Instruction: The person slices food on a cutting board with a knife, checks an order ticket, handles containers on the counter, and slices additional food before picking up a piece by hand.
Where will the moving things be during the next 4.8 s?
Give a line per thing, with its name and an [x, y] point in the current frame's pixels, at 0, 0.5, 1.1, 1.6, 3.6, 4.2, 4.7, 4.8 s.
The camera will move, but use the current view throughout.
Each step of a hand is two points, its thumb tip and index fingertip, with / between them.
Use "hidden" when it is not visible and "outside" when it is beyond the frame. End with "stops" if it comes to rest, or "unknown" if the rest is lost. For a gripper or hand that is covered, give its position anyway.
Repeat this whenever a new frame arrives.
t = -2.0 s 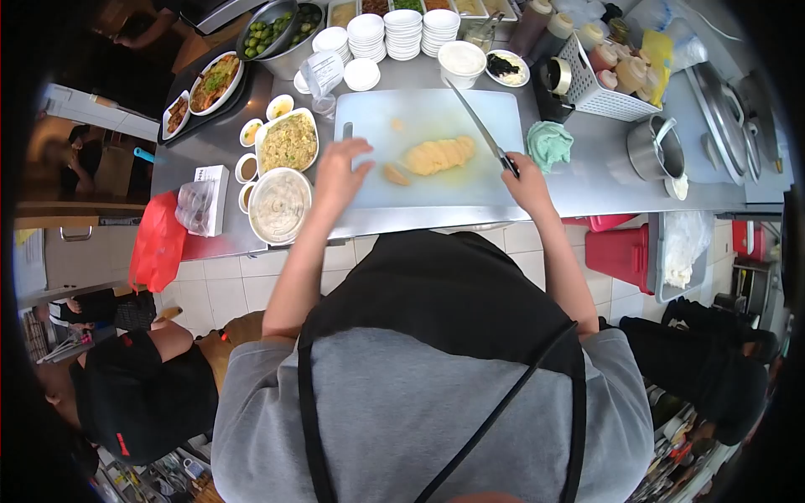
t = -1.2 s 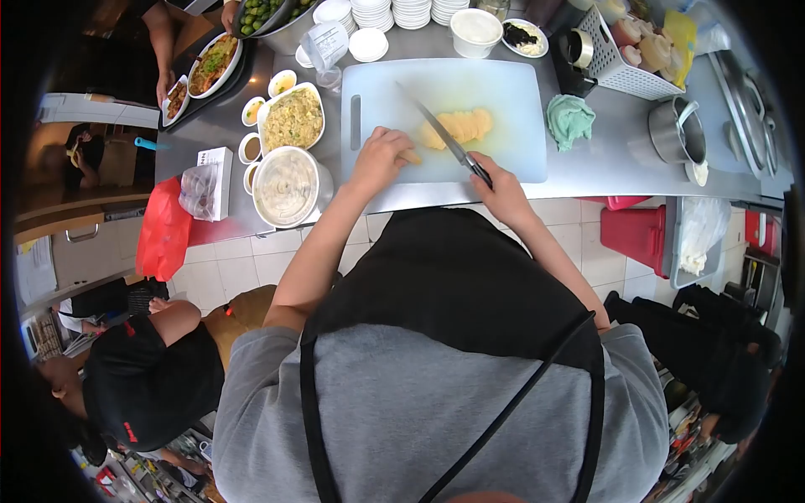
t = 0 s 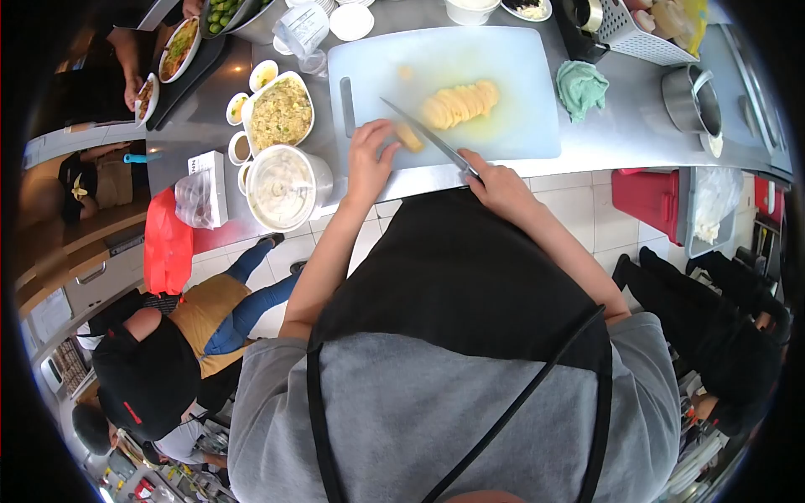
black-handled kitchen knife: [435, 140] [442, 144] [449, 152] [452, 160] [449, 149] [453, 161] [444, 153] [447, 153]
left hand: [394, 140]/[388, 122] [411, 142]/[413, 135] stops
right hand: [472, 177]/[465, 150] [480, 188]/[475, 163] [494, 195]/[485, 173] [502, 208]/[493, 182] [493, 193]/[483, 169] [507, 216]/[495, 187] [495, 200]/[483, 174] [496, 198]/[484, 173]

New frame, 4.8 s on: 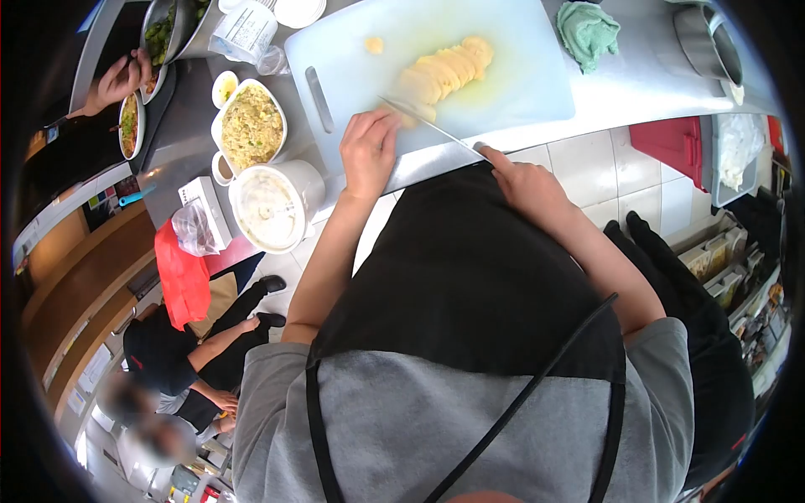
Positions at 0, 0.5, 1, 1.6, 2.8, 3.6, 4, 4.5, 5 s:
black-handled kitchen knife: [441, 131] [449, 133] [452, 134] [448, 132] [450, 17] [452, 16] [441, 13] [474, 20] [474, 20]
left hand: [394, 125]/[396, 116] [397, 93]/[401, 87] [409, 100]/[405, 93] [386, 89]/[384, 83] [390, 132]/[396, 124] [383, 165]/[381, 162] [391, 199]/[391, 192] [413, 190]/[414, 186] [390, 205]/[386, 199]
right hand: [507, 176]/[489, 148] [507, 174]/[493, 149] [507, 176]/[494, 152] [506, 173]/[493, 150] [514, 47]/[499, 31] [511, 58]/[500, 35] [506, 46]/[495, 24] [516, 170]/[515, 168] [568, 125]/[568, 133]

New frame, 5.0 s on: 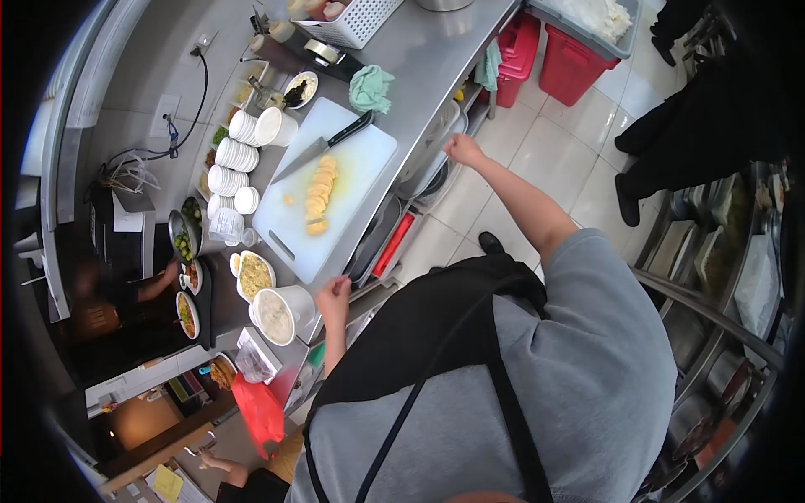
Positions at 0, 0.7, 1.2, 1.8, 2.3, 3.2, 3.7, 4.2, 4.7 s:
small wooden-handled utensil: hidden hidden hidden [408, 37] [212, 351] [228, 350] [225, 338] [225, 285] [220, 290]
bamboo steamer of brown food on a white plate: [223, 371] [223, 371] [223, 371] [223, 371] [223, 371] [223, 371] [223, 368] [222, 320] [222, 318]
left hand: [346, 281]/[344, 280] [378, 379]/[373, 382] [388, 371]/[383, 375] [413, 395]/[412, 398] [416, 409]/[421, 411] [443, 422]/[449, 422] [444, 421]/[449, 421] [424, 420]/[427, 420] [405, 409]/[406, 409]
right hand: [442, 145]/[449, 149] [444, 111]/[437, 109] [457, 95]/[448, 95] [424, 48]/[415, 49] [207, 348]/[206, 345] [230, 354]/[235, 350] [232, 350]/[234, 347] [233, 299]/[232, 296] [211, 266]/[216, 262]

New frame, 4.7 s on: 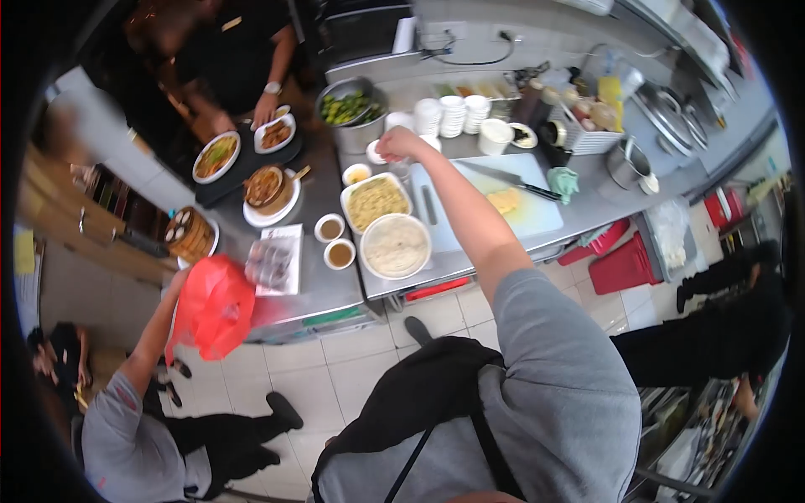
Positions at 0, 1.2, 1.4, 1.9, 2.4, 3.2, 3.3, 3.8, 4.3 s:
squeeze bottle of dark sauce: [528, 102] [535, 91] [560, 68] [430, 84] [219, 191] [225, 186] [232, 188] [234, 204] [240, 190]
bamboo steamer with four dumplings: [184, 230] [184, 230] [184, 230] [184, 230] [184, 230] [176, 222] [163, 218] [177, 228] [187, 228]
left hand: [347, 428]/[345, 429] [354, 365]/[349, 368] [356, 344]/[350, 347] [318, 292]/[323, 275] [149, 267]/[152, 268] [167, 234]/[171, 237] [155, 232]/[159, 234] [167, 239]/[170, 237] [180, 240]/[179, 233]
right hand: [374, 150]/[378, 153] [530, 89]/[544, 78] [557, 58]/[586, 48] [412, 86]/[421, 40] [206, 213]/[187, 196] [205, 202]/[199, 180] [214, 204]/[203, 192] [207, 215]/[210, 189] [205, 202]/[210, 167]

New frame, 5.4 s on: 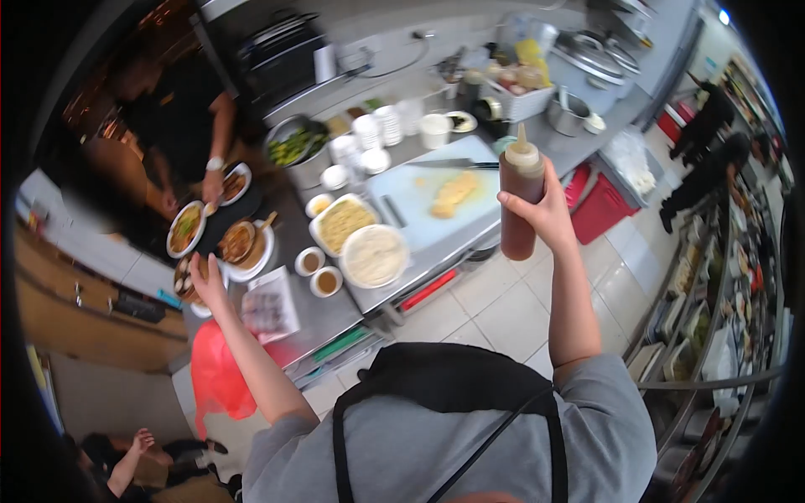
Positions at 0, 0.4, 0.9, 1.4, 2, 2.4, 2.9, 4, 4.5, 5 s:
squeeze bottle of dark sauce: [519, 199] [601, 206] [521, 119] [463, 75] hidden hidden hidden hidden hidden hidden
square white bowl of fried rice: [345, 223] [345, 223] [345, 223] [345, 223] [345, 223] [345, 223] [345, 223] [332, 210] [237, 262] [237, 304]
white takeout box with bagged sauce cups: [268, 307] [268, 307] [268, 307] [268, 307] [268, 307] [268, 307] [268, 307] [270, 306] [275, 310] [295, 326]
left hand: [209, 255]/[194, 253] [359, 192]/[356, 189] [375, 139]/[375, 139] [413, 154]/[405, 150] [360, 112]/[349, 111] [337, 276]/[331, 279] [348, 296]/[343, 303] [295, 322]/[244, 337] [310, 324]/[255, 339] [335, 340]/[279, 359]
right hand: [501, 197]/[522, 150] [596, 197]/[611, 173] [522, 110]/[528, 91] [456, 76]/[463, 61] [437, 12]/outside [449, 19]/outside [442, 24]/[424, 16] [361, 200]/[357, 205] [259, 248]/[255, 252] [254, 293]/[251, 296]

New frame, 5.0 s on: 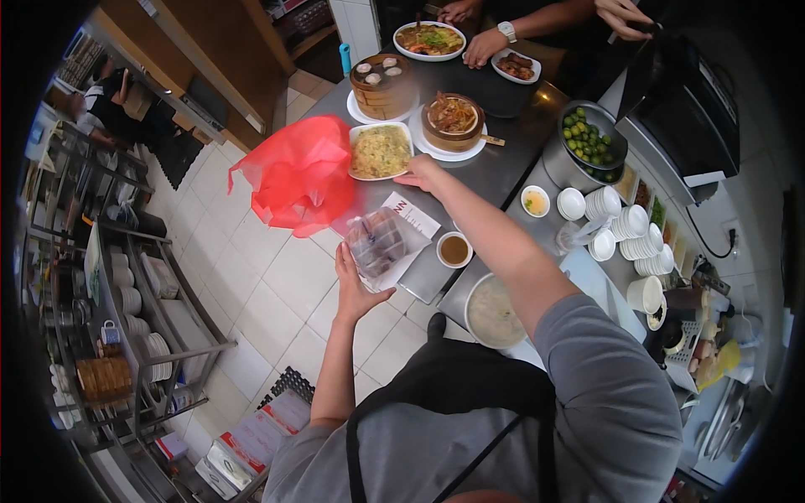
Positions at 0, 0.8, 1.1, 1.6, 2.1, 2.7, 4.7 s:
white takeout box with bagged sauce cups: [387, 240] [380, 219] stops
left hand: [392, 291]/[341, 241] [564, 260]/[556, 251] [753, 297]/[764, 284] unknown
right hand: [402, 165]/[398, 159] [704, 291]/[696, 290] [761, 329]/[765, 324] unknown

